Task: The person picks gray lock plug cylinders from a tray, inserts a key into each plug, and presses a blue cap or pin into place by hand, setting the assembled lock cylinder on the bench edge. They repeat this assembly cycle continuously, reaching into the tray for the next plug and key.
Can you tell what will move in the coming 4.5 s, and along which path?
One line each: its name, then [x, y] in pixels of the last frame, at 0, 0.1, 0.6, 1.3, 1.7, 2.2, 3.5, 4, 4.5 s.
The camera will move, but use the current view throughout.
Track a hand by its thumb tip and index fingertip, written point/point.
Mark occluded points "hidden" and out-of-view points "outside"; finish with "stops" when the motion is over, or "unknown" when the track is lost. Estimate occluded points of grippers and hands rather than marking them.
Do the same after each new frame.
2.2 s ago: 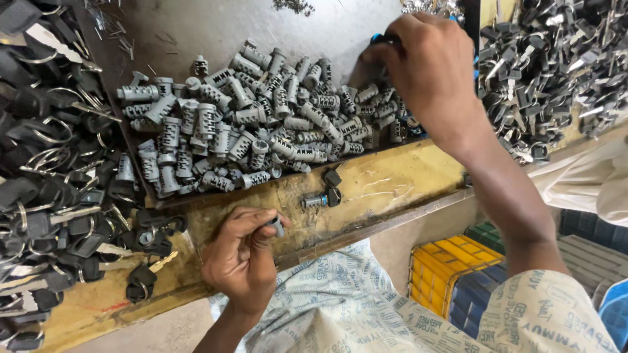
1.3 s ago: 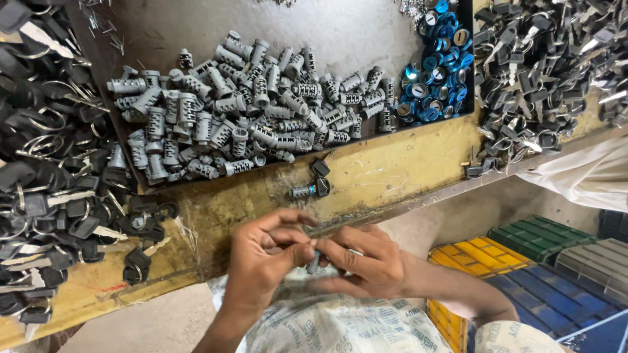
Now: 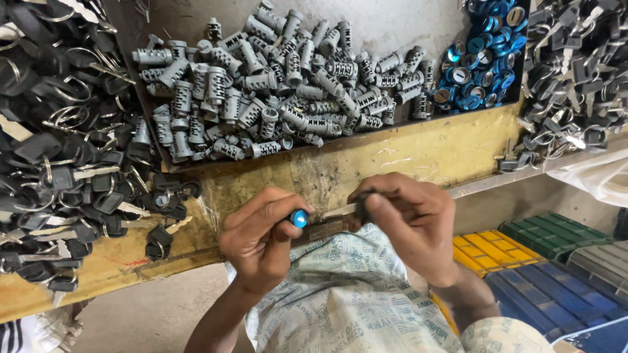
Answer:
black key pair with a capped plug: [359, 207] [351, 206] [317, 210] hidden hidden hidden hidden hidden hidden
left hand: [296, 210]/[304, 202] [295, 211]/[305, 202] [298, 208]/[301, 194] [299, 188]/[306, 190] [299, 179]/[303, 186] [300, 174]/[305, 190] [303, 174]/[304, 192] [323, 187]/[333, 183] [327, 217]/[338, 218]
right hand: [369, 199]/[357, 193] [359, 203]/[351, 194] [323, 220]/[315, 195] outside outside outside outside [394, 139]/[380, 147] [342, 221]/[329, 212]

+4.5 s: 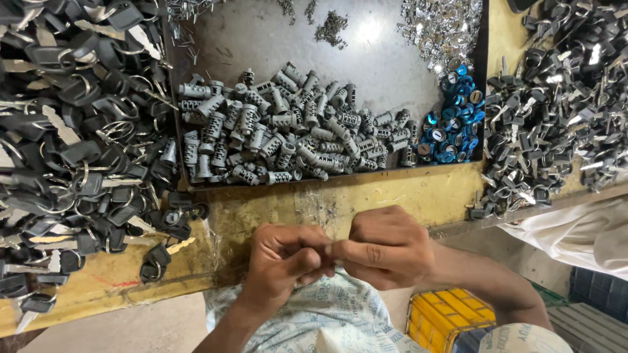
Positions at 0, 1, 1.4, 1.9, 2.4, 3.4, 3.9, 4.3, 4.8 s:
small silver shutter plate: [329, 249] hidden hidden hidden [351, 224] hidden hidden hidden [295, 214]
left hand: [323, 251]/[332, 253] [305, 214]/[301, 213] [293, 215]/[296, 213] [303, 217]/[308, 223] [343, 226]/[344, 227] [294, 219]/[299, 219] [299, 214]/[302, 217] [297, 213]/[299, 216] [284, 217]/[294, 218]
right hand: [337, 255]/[329, 244] [377, 23]/[360, 23] [383, 26]/[387, 27] [401, 153]/[392, 171] [367, 223]/[362, 228] [314, 93]/[310, 87] [250, 48]/[248, 44] [255, 13]/[258, 15] [315, 218]/[315, 207]

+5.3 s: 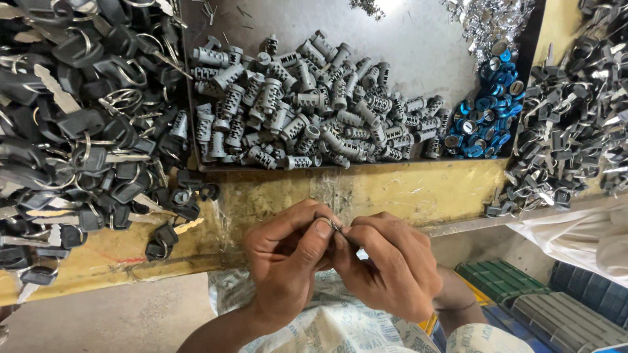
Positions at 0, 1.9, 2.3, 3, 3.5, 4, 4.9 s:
gray lock plug: hidden hidden [335, 203] [344, 209] [348, 217] [329, 212] [329, 206]
small silver shutter plate: [335, 226] hidden [318, 214] [334, 206] hidden hidden hidden
left hand: [323, 225]/[334, 225] [307, 201]/[310, 201] [306, 213]/[321, 223] [328, 208]/[329, 217] [360, 239]/[342, 219] [322, 211]/[328, 208] [329, 208]/[331, 201]
right hand: [344, 219]/[357, 220] [323, 8]/outside [340, 204]/[341, 182] [353, 214]/[349, 196] [345, 232]/[354, 207] [483, 120]/[481, 111] [444, 57]/[453, 62]

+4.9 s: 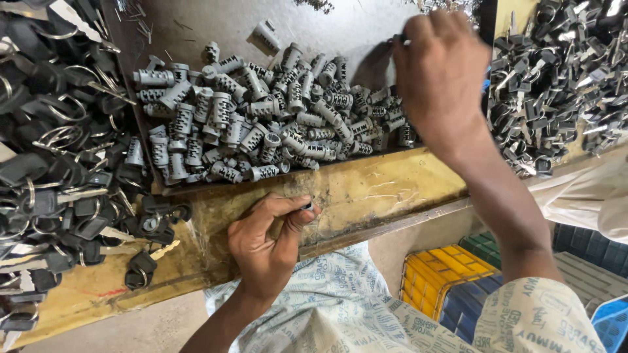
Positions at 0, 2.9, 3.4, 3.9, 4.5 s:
blue lock cap: [399, 39] [305, 210] [304, 209] [301, 209] [299, 211]
black key pair on a ring: hidden hidden hidden [546, 129] [450, 173]
right hand: [402, 38]/[411, 42] [589, 7]/[585, 1] [537, 90]/[536, 83] [528, 125]/[539, 112] [470, 166]/[458, 158]

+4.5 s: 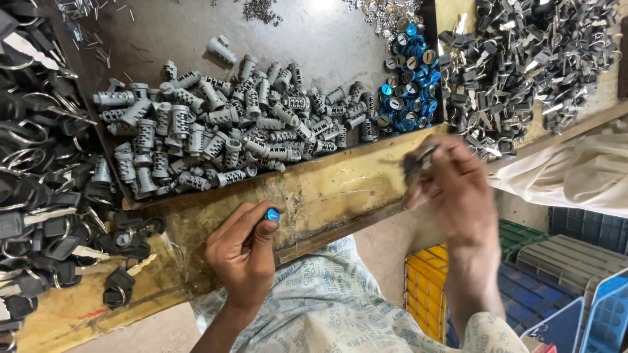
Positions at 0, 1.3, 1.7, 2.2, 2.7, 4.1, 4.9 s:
gray lock plug: [272, 218] [288, 232] [307, 213] [300, 198] [292, 196] stops
blue lock cap: [273, 215] [288, 230] [307, 210] [306, 193] stops
black key pair on a ring: [418, 165] [302, 211] [309, 200] [316, 183] [312, 180] stops
left hand: [276, 214]/[278, 201] [291, 232]/[290, 224] [304, 218]/[311, 207] [304, 208]/[297, 190] [283, 199]/[280, 198] [278, 210]/[279, 209] [283, 208]/[288, 206]
right hand: [435, 155]/[422, 149] [320, 224]/[318, 223] [329, 214]/[316, 195] [367, 41]/[356, 33] [366, 45]/[363, 35] [345, 8]/outside [341, 71]/[338, 83]

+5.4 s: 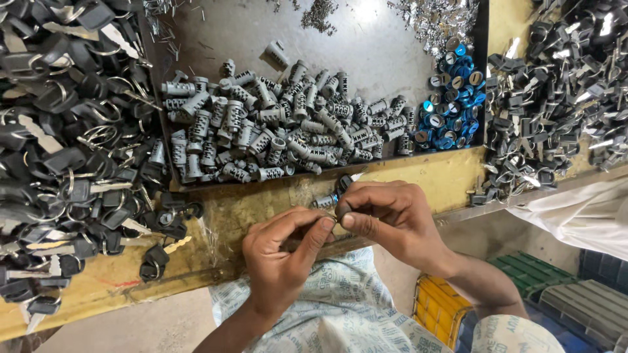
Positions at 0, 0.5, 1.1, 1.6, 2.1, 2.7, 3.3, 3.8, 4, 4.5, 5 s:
gray lock plug: [277, 55] [277, 55] [277, 55] [277, 55] [277, 55] [277, 55] [277, 55] [280, 49] [253, 31] hidden hidden
gray lock plug: hidden hidden hidden hidden hidden hidden hidden hidden hidden [312, 125] [324, 218]
small silver shutter plate: [336, 220] [328, 223] hidden hidden [294, 200] [326, 234] [311, 214] [304, 211] [301, 211] [293, 209] [312, 212]
left hand: [328, 222]/[329, 218] [321, 223]/[326, 224] [299, 209]/[307, 213] [295, 200]/[296, 198] [288, 204]/[295, 204] [312, 234]/[326, 232] [306, 225]/[313, 223] [287, 203]/[292, 199] [291, 204]/[296, 204] [284, 210]/[297, 217] [300, 216]/[306, 228]
right hand: [345, 220]/[345, 221] [335, 225]/[337, 216] [342, 102]/[337, 114] [230, 10]/outside [310, 136]/[310, 131] [331, 227]/[346, 229] [317, 226]/[317, 212] [274, 56]/[267, 36] [268, 42]/[266, 22] [324, 126]/[308, 116] [334, 222]/[328, 200]

